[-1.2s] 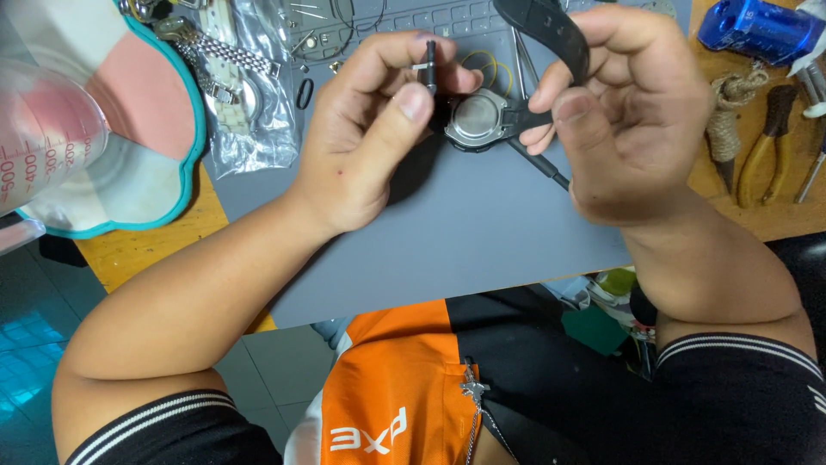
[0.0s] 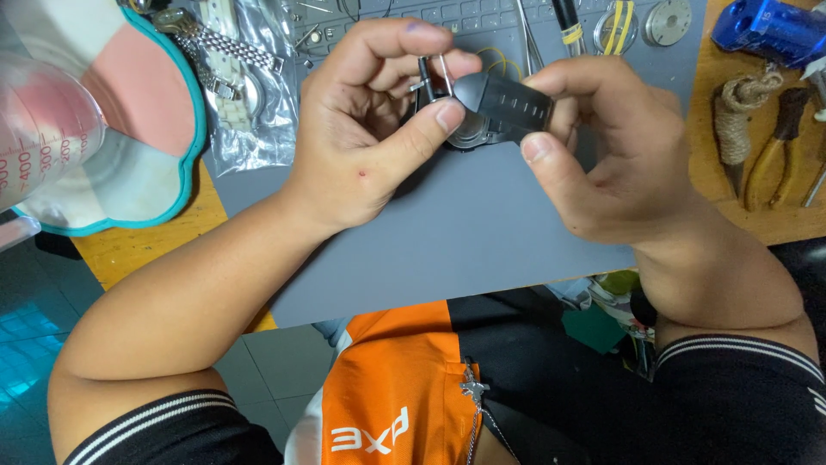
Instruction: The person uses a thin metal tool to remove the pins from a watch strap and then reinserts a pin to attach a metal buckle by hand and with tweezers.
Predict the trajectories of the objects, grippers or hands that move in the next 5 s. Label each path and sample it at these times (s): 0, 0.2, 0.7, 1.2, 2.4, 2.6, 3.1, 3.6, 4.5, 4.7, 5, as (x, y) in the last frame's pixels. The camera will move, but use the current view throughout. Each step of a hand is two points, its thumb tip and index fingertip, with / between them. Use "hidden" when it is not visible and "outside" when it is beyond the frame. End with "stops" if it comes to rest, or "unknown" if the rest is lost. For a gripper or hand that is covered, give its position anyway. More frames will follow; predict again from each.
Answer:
black wristwatch with rubber strap: (480, 114) (478, 119) (477, 118) (480, 137) (495, 111) (490, 112) (469, 121) (458, 137) (481, 159) (506, 157) (504, 147)
left hand: (454, 112)/(439, 46) (446, 108)/(443, 47) (473, 142)/(463, 81) (484, 160)/(497, 152) (469, 111)/(470, 62) (472, 120)/(479, 71) (479, 137)/(489, 90) (481, 158)/(496, 133) (468, 119)/(483, 160) (492, 192)/(503, 166) (501, 170)/(478, 187)
right hand: (528, 128)/(533, 88) (531, 126)/(524, 92) (514, 135)/(510, 103) (526, 114)/(512, 118) (568, 71)/(552, 47) (569, 85)/(554, 55) (553, 91)/(524, 84) (510, 116)/(485, 125) (487, 165)/(491, 139) (536, 130)/(528, 121) (537, 136)/(528, 129)

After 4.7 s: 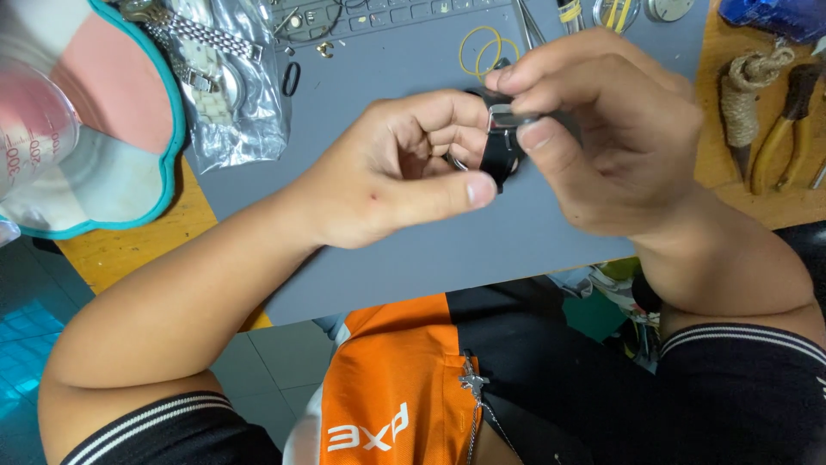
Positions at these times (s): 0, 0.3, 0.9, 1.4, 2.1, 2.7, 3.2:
black wristwatch with rubber strap: (499, 145) (498, 134) (480, 128) (479, 130) (478, 128) (480, 117) (463, 175)
left hand: (485, 183)/(497, 155) (495, 159)/(471, 178) (483, 141)/(455, 171) (485, 144)/(459, 171) (484, 141)/(460, 165) (467, 131)/(465, 143) (468, 186)/(498, 172)
right hand: (531, 116)/(522, 105) (532, 122)/(523, 114) (546, 131)/(541, 113) (549, 137)/(549, 117) (564, 121)/(537, 110) (508, 191)/(503, 165) (496, 164)/(481, 149)

